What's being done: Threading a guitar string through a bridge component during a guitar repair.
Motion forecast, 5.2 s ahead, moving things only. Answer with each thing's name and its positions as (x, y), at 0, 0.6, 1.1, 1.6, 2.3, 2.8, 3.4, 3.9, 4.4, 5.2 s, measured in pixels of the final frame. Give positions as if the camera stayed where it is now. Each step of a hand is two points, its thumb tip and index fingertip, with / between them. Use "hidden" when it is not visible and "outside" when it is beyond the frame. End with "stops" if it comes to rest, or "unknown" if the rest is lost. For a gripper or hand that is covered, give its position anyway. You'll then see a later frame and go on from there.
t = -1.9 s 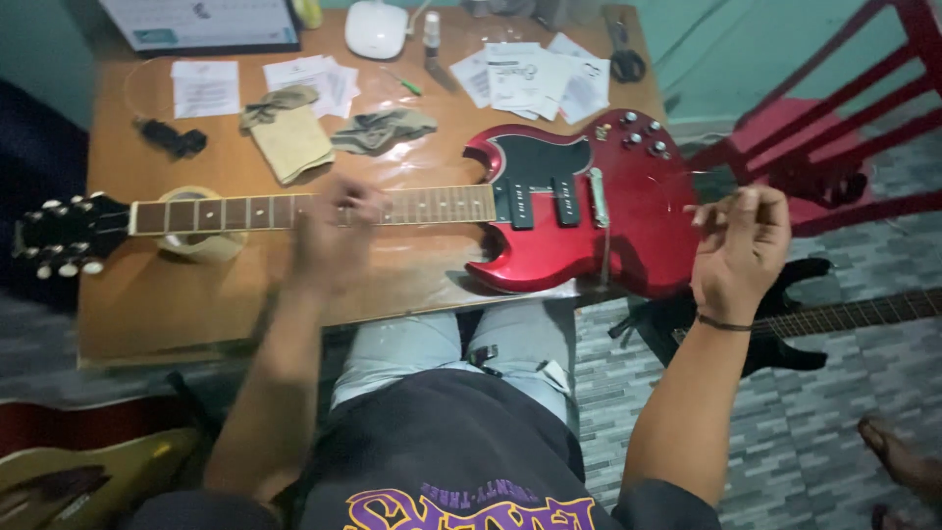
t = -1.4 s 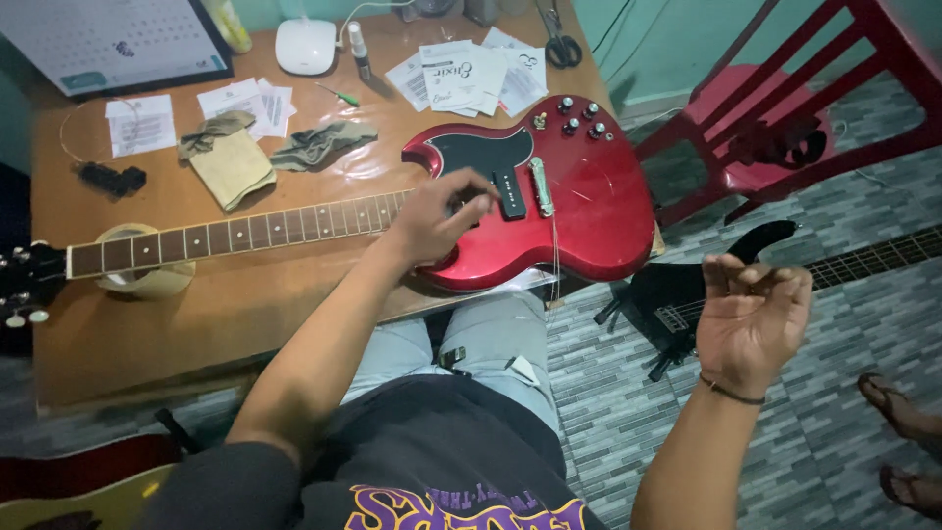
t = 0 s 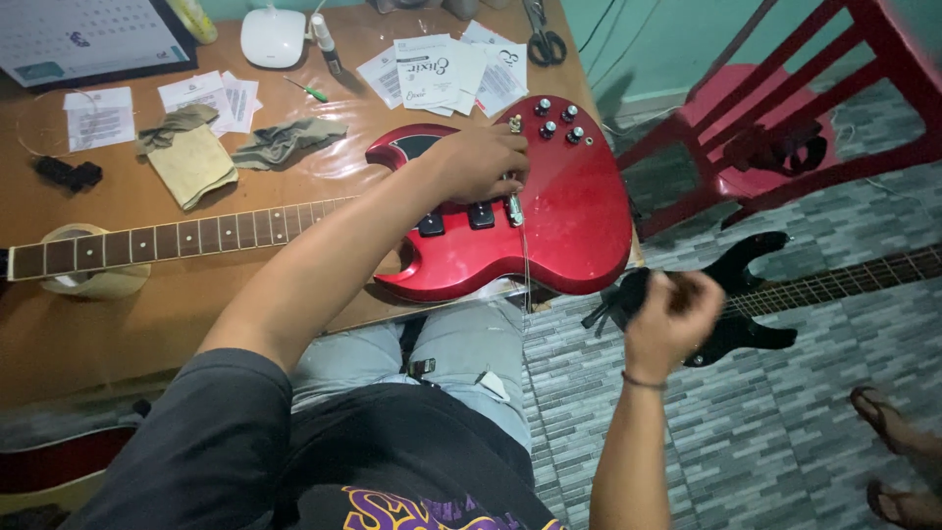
chrome guitar bridge: (514, 203) (514, 203) (514, 203) (514, 203) (514, 189) (554, 180) (651, 115) outside outside outside
thin metal guitar strings: (527, 265) (524, 271) (573, 206) (591, 269) (528, 286) (576, 268) (624, 247) (2, 438) (56, 418) outside
left hand: (519, 186)/(515, 184) (519, 191)/(512, 185) (508, 189)/(507, 184) (513, 190)/(498, 183) (501, 187)/(511, 172) (541, 165)/(529, 150) (451, 139)/(479, 118) outside outside unknown
right hand: (664, 270)/(688, 269) (530, 209)/(539, 183) (694, 230)/(680, 228) (709, 398)/(716, 372) (519, 201)/(538, 173) (556, 198)/(562, 190) (655, 167)/(665, 119) (79, 214)/(139, 237) (82, 358)/(76, 326) (9, 310)/outside

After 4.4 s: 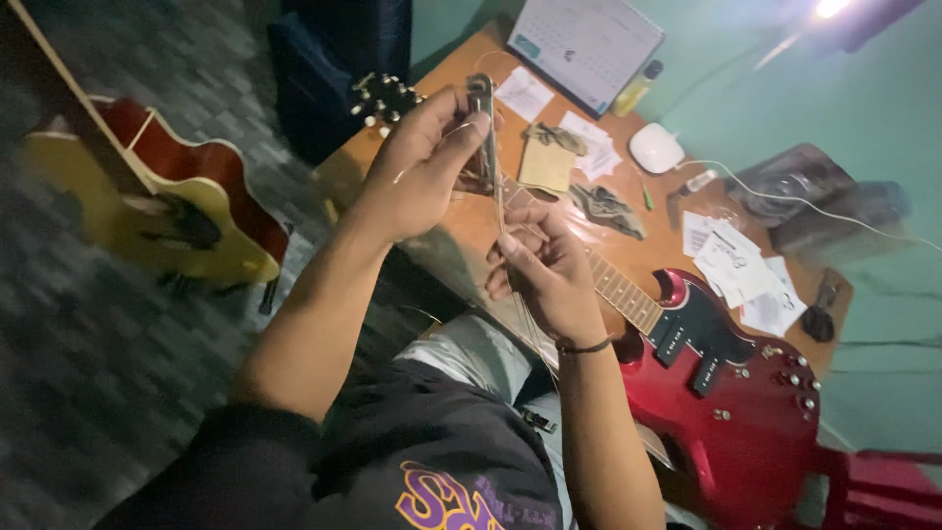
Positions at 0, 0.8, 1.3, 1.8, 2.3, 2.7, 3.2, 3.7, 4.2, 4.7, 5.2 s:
chrome guitar bridge: (481, 130) (460, 91) (437, 49) (570, 115) (618, 42) (585, 116) (511, 139) (519, 75) (546, 75) (546, 87) (562, 87)
thin metal guitar strings: (512, 272) (381, 227) (383, 289) (395, 303) (363, 313) (405, 303) (446, 253) (437, 230) (440, 239) (454, 253) (489, 276)
left hand: (479, 120)/(493, 130) outside outside/(460, 17) (542, 134)/(554, 126) (606, 52)/(622, 0) (583, 121)/(589, 69) (493, 147)/(529, 84) (408, 191)/(403, 89) outside (510, 128)/(531, 38) (543, 98)/(547, 62)
right hand: (505, 241)/(506, 218) (587, 214)/(576, 150) (653, 99)/(659, 105) (555, 126)/(553, 45) (572, 114)/(579, 74) (562, 168)/(563, 113) (524, 138)/(516, 136) (551, 108)/(560, 78) (573, 111)/(588, 91) (575, 111)/(586, 86) (604, 119)/(625, 43)

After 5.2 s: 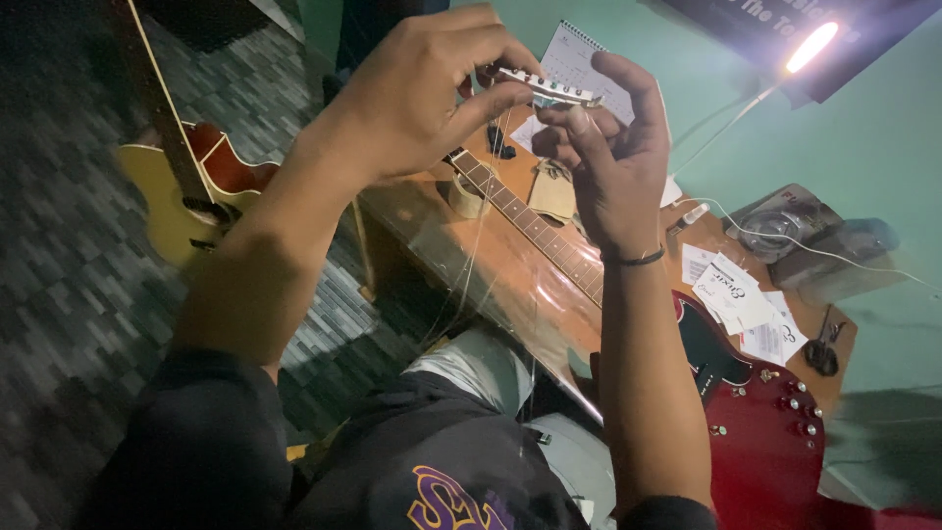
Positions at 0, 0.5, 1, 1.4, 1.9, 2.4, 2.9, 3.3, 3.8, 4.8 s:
chrome guitar bridge: (545, 88) (536, 81) (552, 100) (594, 131) (600, 150) (593, 159) (609, 186) (613, 209) (626, 269) (619, 144)
thin metal guitar strings: (483, 213) (464, 183) (470, 194) (497, 241) (505, 248) (508, 243) (526, 268) (535, 277) (544, 299) (524, 255)
left hand: (528, 91)/(531, 66) (503, 89)/(519, 57) (519, 99)/(531, 77) (557, 129)/(575, 107) (562, 145)/(593, 130) (559, 147)/(582, 142) (573, 193)/(597, 163) (571, 206)/(591, 180) (568, 261)/(598, 240) (556, 159)/(562, 128)
right hand: (576, 112)/(595, 64) (638, 199)/(634, 186) (691, 261)/(690, 196) (771, 161)/(806, 164) (628, 168)/(649, 91) (667, 119)/(672, 129) (625, 135)/(626, 144) (698, 109)/(710, 129) (746, 136)/(731, 158) (621, 249)/(619, 199)

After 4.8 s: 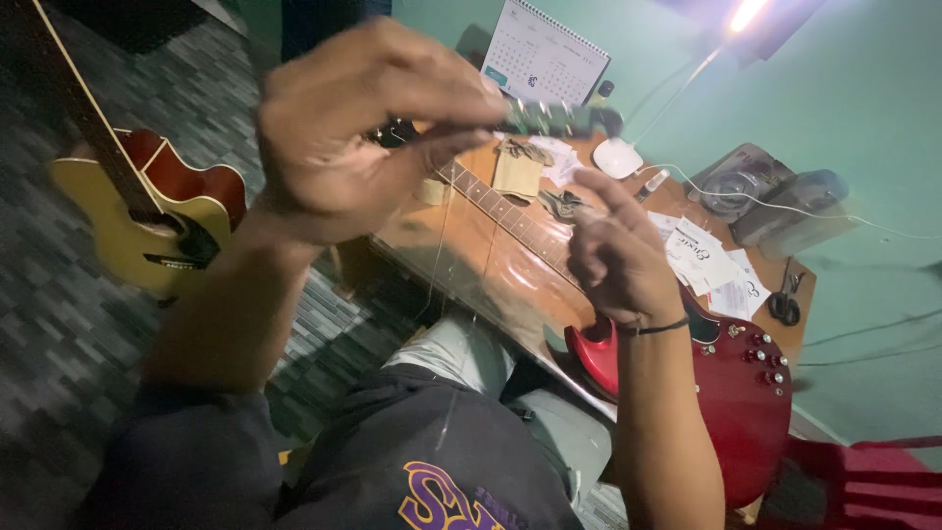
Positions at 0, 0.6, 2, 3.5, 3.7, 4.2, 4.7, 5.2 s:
chrome guitar bridge: (548, 119) (540, 86) (598, 249) (569, 245) (576, 255) (563, 262) (585, 265) (593, 282)
thin metal guitar strings: (464, 243) (470, 228) (507, 294) (438, 294) (445, 307) (441, 302) (477, 306) (496, 319)
left hand: (486, 140)/(488, 107) (492, 108)/(501, 77) (552, 244)/(562, 218) (502, 252)/(521, 230) (513, 257)/(523, 234) (507, 267)/(521, 237) (521, 254)/(535, 233) (541, 286)/(559, 254)
right hand: (576, 226)/(570, 175) (684, 241)/(672, 239) (598, 281)/(614, 233) (615, 227)/(608, 240) (624, 241)/(619, 254) (598, 234)/(595, 249) (619, 263)/(618, 274) (607, 257)/(608, 264)

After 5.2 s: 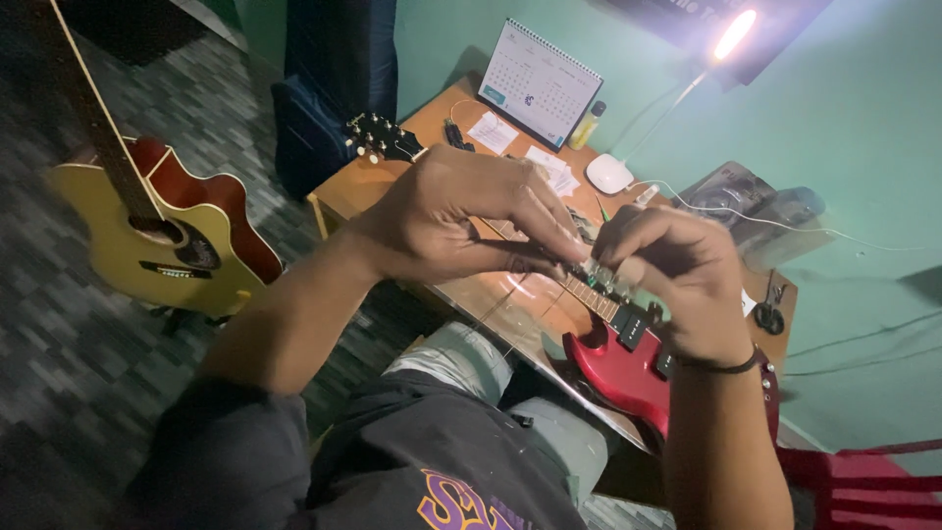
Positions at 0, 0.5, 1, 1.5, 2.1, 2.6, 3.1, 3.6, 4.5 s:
chrome guitar bridge: (603, 280) (593, 232) (572, 220) (560, 204) (549, 195) (559, 178) (554, 183) (559, 205) (557, 214)
thin metal guitar strings: (518, 312) (515, 295) (504, 286) (496, 280) (492, 281) (507, 274) (512, 281) (532, 296) (536, 313)
left hand: (559, 282)/(577, 251) (564, 244)/(572, 209) (553, 245)/(563, 189) (560, 230)/(547, 181) (552, 217)/(552, 173) (534, 206)/(529, 161) (543, 208)/(528, 161) (537, 220)/(544, 180) (531, 213)/(553, 179)
right hand: (614, 259)/(613, 266) (619, 253)/(642, 214) (598, 246)/(631, 223) (571, 232)/(593, 215) (565, 217)/(582, 200) (614, 202)/(634, 180) (607, 197)/(616, 209) (581, 250)/(626, 199) (608, 237)/(607, 241)

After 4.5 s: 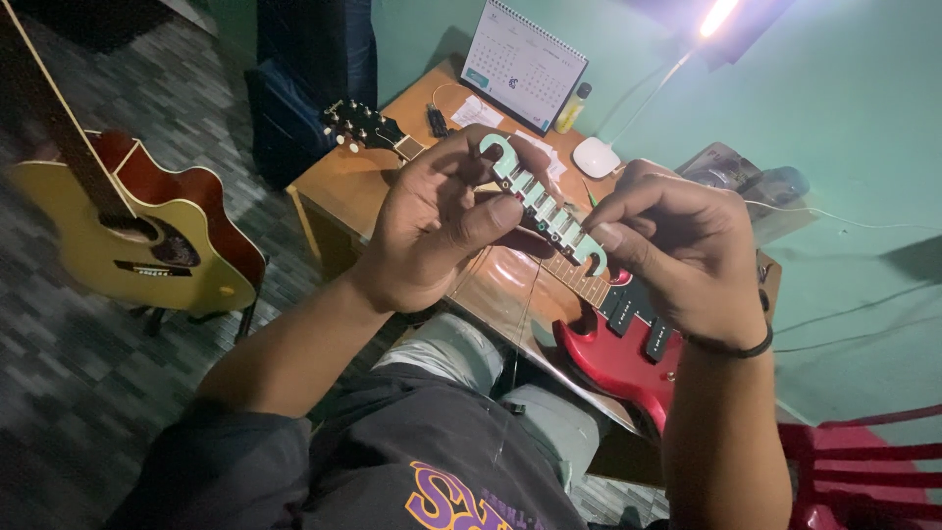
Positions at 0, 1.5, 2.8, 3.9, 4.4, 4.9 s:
chrome guitar bridge: (542, 205) (558, 221) (507, 208) (353, 21) (344, 60) (580, 141)
thin metal guitar strings: (523, 309) (524, 309) (465, 305) (364, 212) (381, 288) (489, 300)
left hand: (515, 205)/(536, 168) (533, 225)/(569, 177) (484, 216)/(529, 169) (292, 32)/outside (283, 61)/(370, 82) (484, 70)/(477, 120)
right hand: (595, 227)/(594, 231) (625, 252)/(619, 244) (556, 277)/(554, 255) (575, 427)/(580, 445) (576, 434)/(580, 382) (635, 120)/(645, 96)

